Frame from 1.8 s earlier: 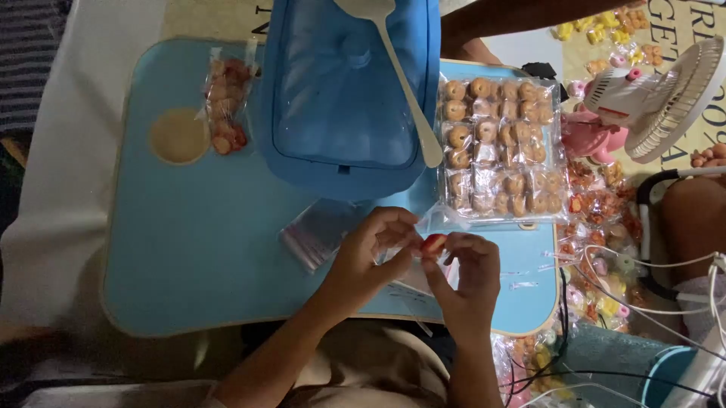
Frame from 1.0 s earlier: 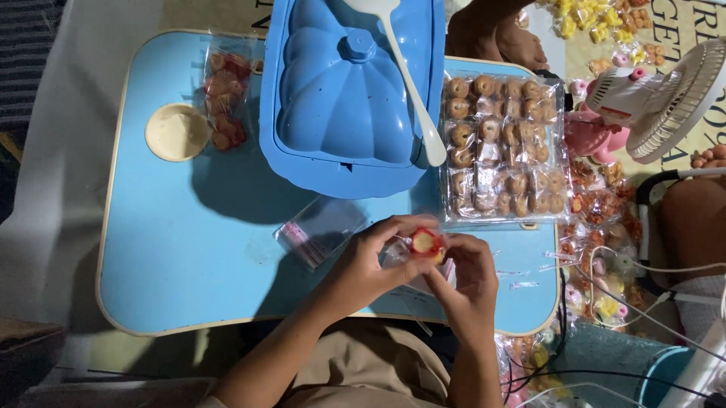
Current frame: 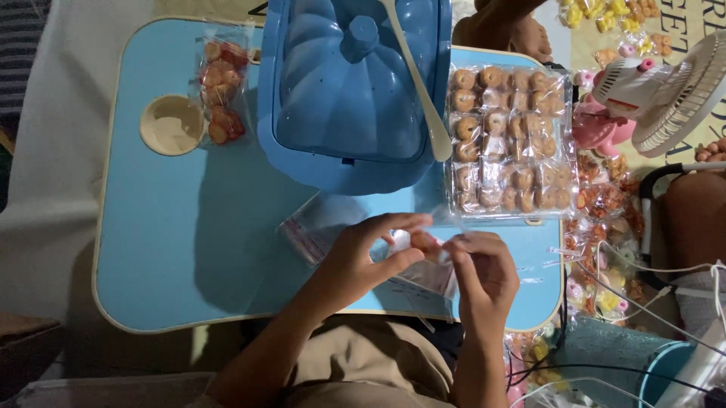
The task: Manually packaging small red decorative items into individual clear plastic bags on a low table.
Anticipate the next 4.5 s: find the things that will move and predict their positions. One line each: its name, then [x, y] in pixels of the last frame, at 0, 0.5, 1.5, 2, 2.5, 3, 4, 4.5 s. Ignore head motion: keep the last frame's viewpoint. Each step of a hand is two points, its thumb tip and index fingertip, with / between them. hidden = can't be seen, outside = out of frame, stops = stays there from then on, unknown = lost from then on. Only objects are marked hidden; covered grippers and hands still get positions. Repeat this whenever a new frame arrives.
small clear bag with red ornament: [424, 241] [414, 239] [412, 242] [402, 246] [425, 255] [430, 253] [420, 246] [416, 243]
left hand: [417, 262]/[424, 220] [406, 240]/[411, 229] [405, 240]/[406, 231] [397, 238]/[398, 231] [428, 247]/[436, 239] [433, 239]/[441, 240] [418, 238]/[424, 238] [414, 234]/[422, 234]
right hand: [456, 253]/[461, 246] [433, 235]/[432, 235] [438, 241]/[436, 236] [450, 251]/[456, 243] [436, 231]/[445, 233] [439, 231]/[441, 237] [428, 229]/[429, 235] [430, 226]/[427, 227]

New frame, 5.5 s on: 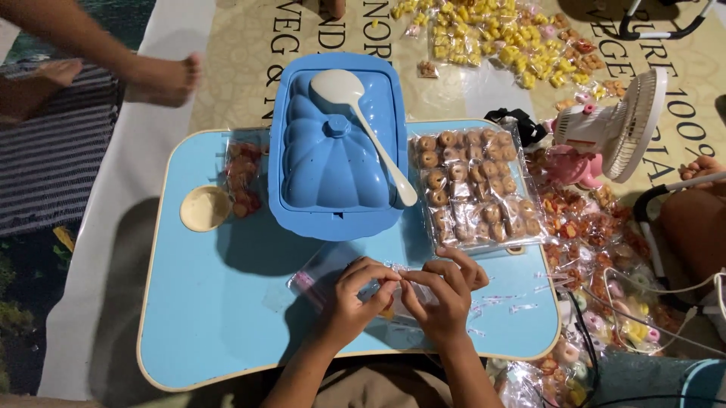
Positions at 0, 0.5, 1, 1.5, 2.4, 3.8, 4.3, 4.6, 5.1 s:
small clear bag with red ornament: [394, 297] [395, 297] [396, 292] [394, 297] [390, 293] [370, 286] stops
thin adhesive backing strip: hidden hidden hidden hidden [409, 272] [432, 265] [471, 263] [525, 264] hidden
left hand: [392, 289]/[395, 281] [392, 289]/[394, 282] [391, 294]/[393, 288] [394, 289]/[390, 281] [384, 284]/[378, 279] [353, 276]/[350, 269] stops
right hand: [401, 282]/[404, 276] [402, 282]/[407, 279] [413, 280]/[419, 276] [408, 284]/[411, 279] [418, 278]/[424, 275] [453, 265]/[455, 264] [471, 264]/[474, 266] [523, 274]/[526, 266] [517, 278]/[535, 270]

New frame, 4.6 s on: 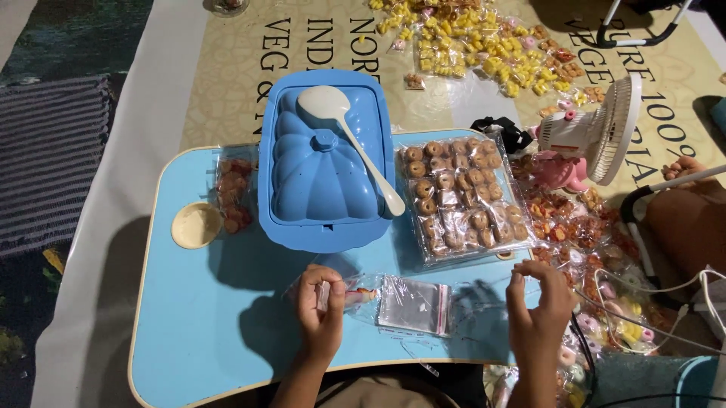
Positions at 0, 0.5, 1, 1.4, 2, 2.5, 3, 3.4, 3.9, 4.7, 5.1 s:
small clear bag with red ornament: [360, 295] [361, 292] [360, 290] [361, 292] [365, 293] [386, 295] [393, 285] [394, 283] [389, 292] stops
left hand: [341, 285]/[339, 281] [344, 283]/[342, 279] [346, 283]/[344, 279] [347, 283]/[345, 279] [357, 288]/[352, 282] [387, 320]/[378, 310] [386, 298]/[379, 277] [380, 297]/[366, 257] [375, 294]/[371, 289] [372, 294]/[370, 286] [369, 289]/[365, 285]
right hand: [514, 279]/[517, 271] [510, 283]/[527, 274] [521, 284]/[512, 285] [539, 279]/[540, 287] [404, 322]/[404, 310] [378, 311]/[394, 293] [401, 298]/[415, 278] [406, 293]/[413, 278] [409, 295]/[407, 284] [414, 294]/[414, 290] [415, 294]/[418, 291]

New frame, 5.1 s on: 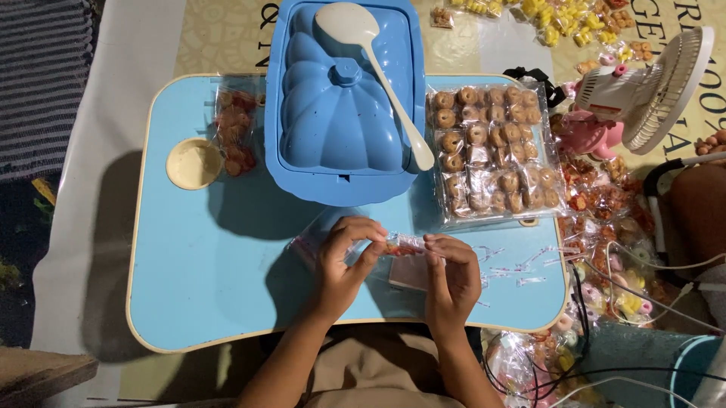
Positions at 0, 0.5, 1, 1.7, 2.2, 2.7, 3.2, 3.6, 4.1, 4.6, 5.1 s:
small clear bag with red ornament: [405, 248] [405, 249] [410, 249] [416, 249] [416, 258] [422, 258] [411, 259] [406, 252] [406, 248] [407, 249] [413, 259]
left hand: [385, 247]/[381, 242] [383, 247]/[379, 239] [396, 250]/[399, 230] [400, 246]/[408, 245] [404, 248]/[408, 244] [413, 276]/[403, 241] [415, 271]/[403, 233] [411, 264]/[396, 228] [412, 260]/[396, 230] [412, 262]/[398, 233] [405, 260]/[404, 246]
right hand: [431, 254]/[435, 252] [431, 258]/[451, 264] [424, 262]/[427, 237] [436, 242]/[430, 244] [444, 244]/[442, 243] [451, 247]/[456, 248] [434, 249]/[441, 240] [420, 255]/[434, 240] [424, 253]/[431, 239] [426, 253]/[432, 241] [419, 262]/[423, 247]

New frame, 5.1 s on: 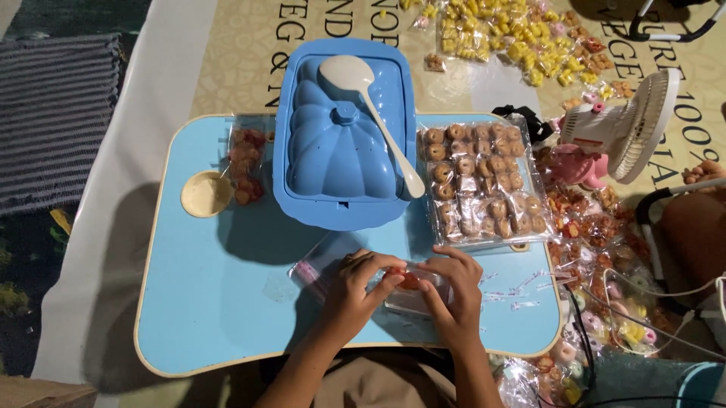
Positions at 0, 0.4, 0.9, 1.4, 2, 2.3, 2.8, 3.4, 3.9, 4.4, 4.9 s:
small clear bag with red ornament: [411, 280] [408, 278] [407, 275] [406, 276] [410, 279] [409, 280] [408, 280] [406, 285] [408, 288] [405, 294] [404, 283]
left hand: [402, 280]/[401, 267] [406, 288]/[402, 263] [408, 290]/[399, 262] [408, 290]/[399, 265] [406, 292]/[401, 266] [409, 294]/[404, 268] [407, 292]/[403, 267] [411, 298]/[403, 278] [403, 285]/[395, 275] [401, 282]/[392, 278] [392, 277]/[391, 270]
right hand: [416, 283]/[419, 269] [422, 279]/[426, 277] [420, 281]/[426, 274] [423, 285]/[429, 272] [424, 282]/[432, 275] [422, 284]/[432, 276] [418, 287]/[427, 273] [421, 288]/[430, 284] stops

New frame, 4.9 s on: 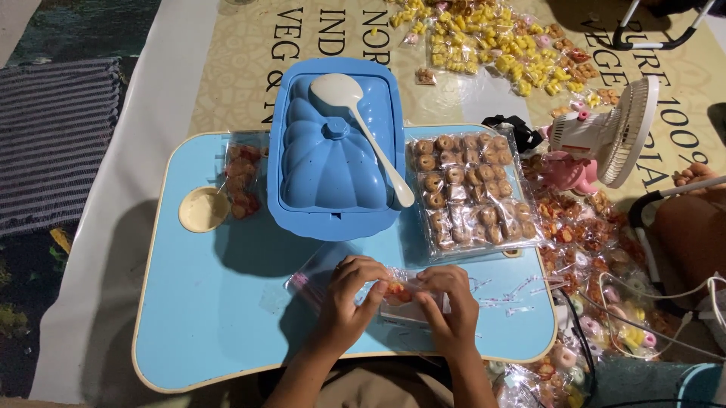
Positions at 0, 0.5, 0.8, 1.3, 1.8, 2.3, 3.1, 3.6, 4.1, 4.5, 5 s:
small clear bag with red ornament: [399, 291] [403, 291] [568, 248] hidden hidden hidden hidden hidden hidden hidden hidden
small clear bag with red ornament: [244, 205] [244, 205] [244, 205] [244, 205] [244, 205] [244, 205] [207, 201] [328, 304] [394, 281] [386, 277] [390, 276]
left hand: [387, 286]/[386, 279] [386, 290]/[380, 265] [381, 289]/[378, 266] [384, 283]/[387, 276] [282, 265]/[280, 261] [217, 197]/[211, 195] [193, 204]/[196, 198] [307, 294]/[311, 288] [384, 274]/[384, 270] [372, 267]/[372, 270] [377, 270]/[372, 270]
right hand: [414, 295]/[421, 291] [431, 295]/[438, 295] [597, 271]/[593, 277] [530, 279]/[533, 270] [520, 276]/[525, 265] [521, 277]/[523, 268] [525, 276]/[523, 264] [422, 350]/[427, 295] [417, 272]/[410, 263] [420, 268]/[418, 258] [413, 272]/[408, 268]

